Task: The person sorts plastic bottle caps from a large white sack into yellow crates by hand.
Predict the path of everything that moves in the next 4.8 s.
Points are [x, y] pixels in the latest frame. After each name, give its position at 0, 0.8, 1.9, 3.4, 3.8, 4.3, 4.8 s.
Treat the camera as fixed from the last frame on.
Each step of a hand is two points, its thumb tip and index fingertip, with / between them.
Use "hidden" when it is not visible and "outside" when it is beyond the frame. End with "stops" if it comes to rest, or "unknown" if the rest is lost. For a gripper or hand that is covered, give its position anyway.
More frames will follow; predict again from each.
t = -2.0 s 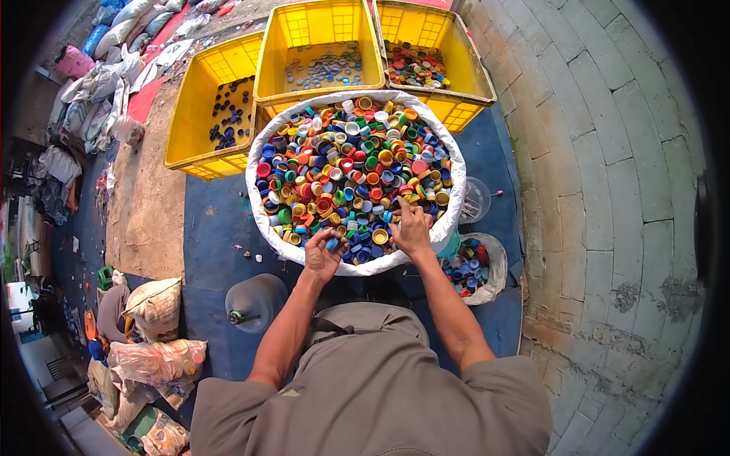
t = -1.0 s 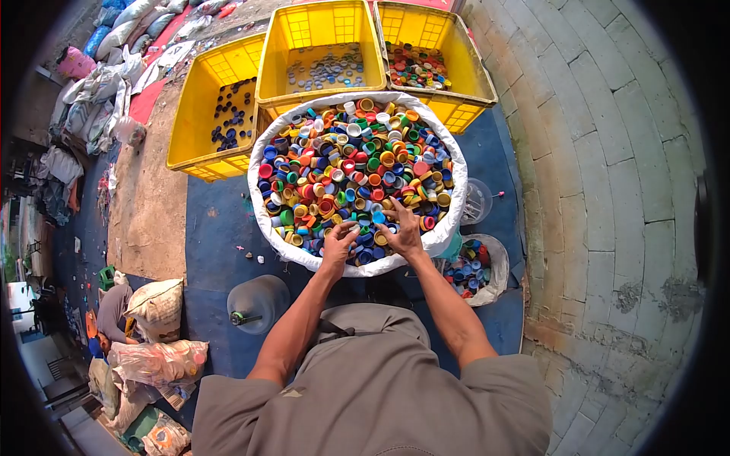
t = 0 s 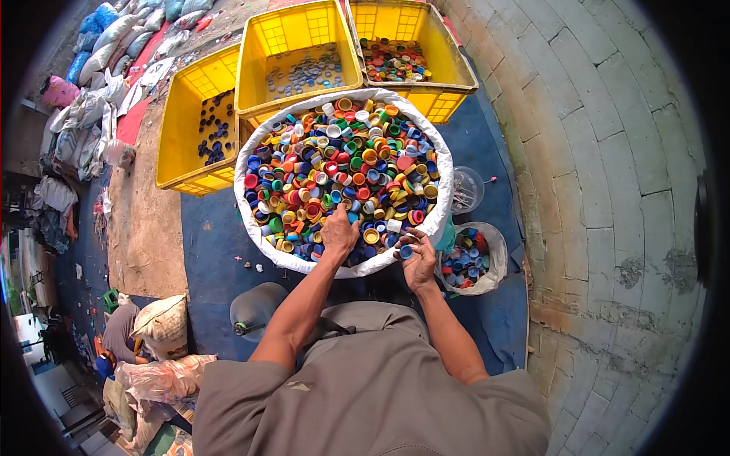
left hand: [358, 222]/[344, 210] [298, 243]/[313, 240] [287, 250]/[300, 245] [228, 138]/[255, 133] [275, 229]/[273, 228] [281, 252]/[285, 254] [272, 256]/[275, 256]
right hand: [414, 247]/[410, 230] [356, 226]/[363, 215] [343, 226]/[360, 213] [351, 133]/[347, 127] [356, 235]/[359, 223] [319, 218]/[324, 208] [302, 216]/[311, 202]

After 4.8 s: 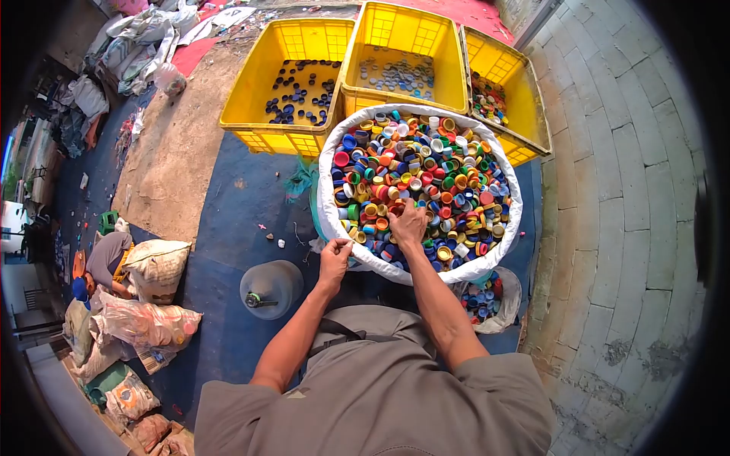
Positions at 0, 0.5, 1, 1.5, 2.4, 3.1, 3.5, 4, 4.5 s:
handful of red and orange caps: hidden [425, 234] [438, 265] [440, 262] [406, 236] [428, 248] [411, 252] [412, 254] [415, 256]
left hand: [351, 243]/[351, 244] [379, 233]/[372, 227] [395, 211]/[398, 196] [403, 205]/[405, 193] [396, 225]/[404, 227] [359, 203]/[355, 206] [338, 173]/[338, 151] [344, 169]/[341, 149] [352, 151]/[352, 155]
right hand: [391, 213]/[405, 204] [430, 231]/[429, 222] [444, 261]/[440, 252] [440, 255]/[439, 249] [406, 245]/[417, 217] [436, 241]/[424, 230] [411, 242]/[408, 236] [413, 237]/[407, 236] [420, 238]/[413, 239]

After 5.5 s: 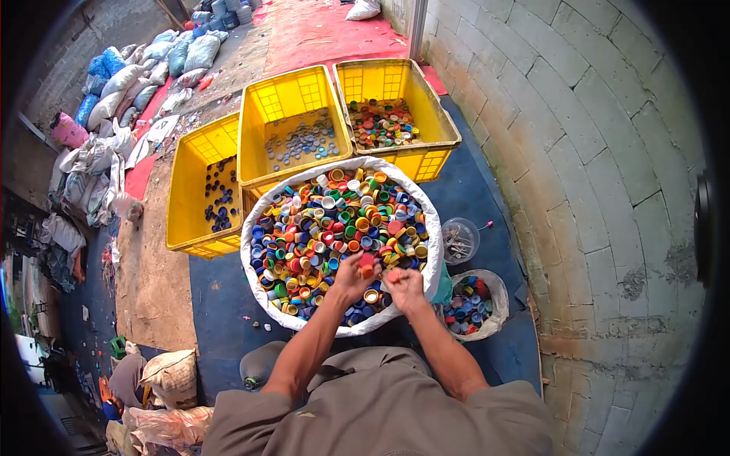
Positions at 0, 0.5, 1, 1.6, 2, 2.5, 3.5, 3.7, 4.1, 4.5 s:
handful of pale blue caps: hidden hidden hidden hidden [353, 268] [394, 297] [377, 311] hidden hidden hidden
handful of blue and grey caps: hidden hidden hidden hidden hidden hidden [321, 312] [300, 331] [292, 342] [291, 341]
left hand: [359, 250]/[373, 256] [318, 189]/[332, 192] [300, 297]/[308, 306] [294, 312]/[300, 317] [302, 313]/[307, 317] [360, 285]/[350, 271] [317, 304]/[321, 301] [290, 314]/[298, 317] [284, 324]/[291, 324] [284, 322]/[288, 324]
right hand: [400, 273]/[392, 263] [415, 211]/[414, 196] [364, 301]/[368, 295] [350, 279]/[350, 255] [352, 273]/[361, 251] [405, 289]/[392, 285] [372, 289]/[376, 302] [342, 295]/[351, 288] [329, 294]/[334, 278] [329, 296]/[338, 273]

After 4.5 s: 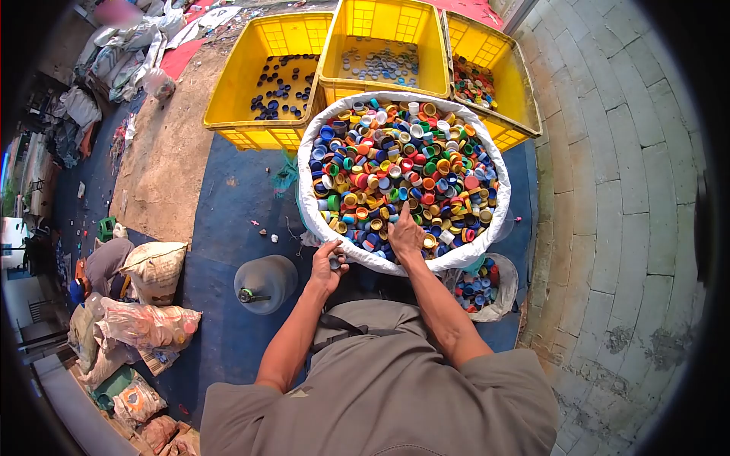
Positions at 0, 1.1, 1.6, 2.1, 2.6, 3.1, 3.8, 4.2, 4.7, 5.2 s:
handful of pale blue caps: hidden [412, 249] [408, 259] [413, 249] [418, 246] [437, 158] hidden hidden hidden hidden
handful of blue and grey caps: [335, 263] hidden hidden [366, 235] [378, 239] [397, 138] hidden hidden hidden hidden
left hand: [336, 240]/[339, 243] [356, 224]/[339, 217] [354, 220]/[338, 213] [360, 218]/[372, 219] [373, 223]/[385, 223] [387, 129]/[396, 128] [342, 200]/[340, 198] [358, 228]/[356, 240] [345, 240]/[345, 244] [351, 242]/[346, 241]
right hand: [390, 226]/[408, 205] [410, 234]/[413, 223] [406, 246]/[408, 234] [418, 247]/[409, 228] [421, 257]/[415, 227] [442, 168]/[432, 148] [430, 235]/[435, 225] [429, 227]/[425, 238] [385, 249]/[377, 227] [379, 248]/[372, 233]

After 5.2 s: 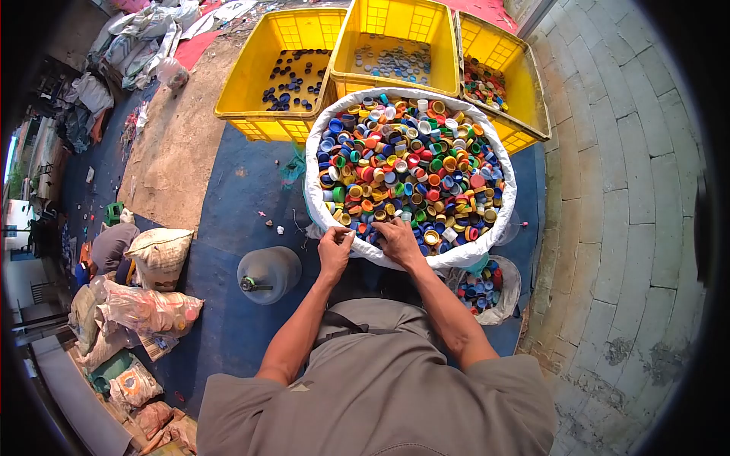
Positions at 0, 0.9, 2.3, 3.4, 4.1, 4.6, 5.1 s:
handful of dark blue caps: hidden [436, 251] hidden [446, 237] [422, 233] [420, 223] [358, 200]
handful of dark blue caps: hidden hidden [363, 245] [391, 220] [375, 224] [367, 217] [318, 197]
left hand: [353, 233]/[348, 232] [373, 232]/[365, 220] [366, 226]/[366, 232] [401, 199]/[398, 203] [376, 209]/[378, 209] [366, 205]/[370, 204] [311, 186]/[322, 185]
right hand: [381, 240]/[375, 225] [441, 242]/[439, 236] [404, 239]/[412, 219] [437, 235]/[452, 215] [417, 239]/[428, 219] [427, 217]/[422, 206] [369, 200]/[358, 190]

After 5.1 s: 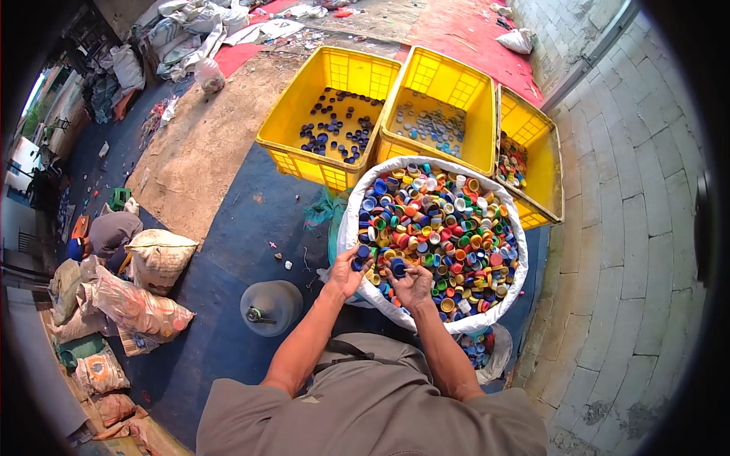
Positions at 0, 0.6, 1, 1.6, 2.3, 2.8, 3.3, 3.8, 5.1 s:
small bunch of dark blue caps: hidden hidden hidden hidden hidden [349, 275] [342, 289] hidden [348, 300]
left hand: [355, 245]/[365, 246] [322, 201]/[337, 201] [367, 249]/[363, 242] [363, 260]/[364, 235] [370, 262]/[367, 238] [343, 268]/[351, 263] [340, 272]/[346, 276] [385, 269]/[386, 273] [348, 286]/[351, 285]
right hand: [409, 270]/[398, 258] [387, 251]/[387, 231] [398, 309]/[401, 295] [435, 307]/[438, 292] [411, 313]/[412, 296] [400, 292]/[404, 277] [369, 267]/[381, 258] [385, 283]/[401, 260] [371, 276]/[372, 250]

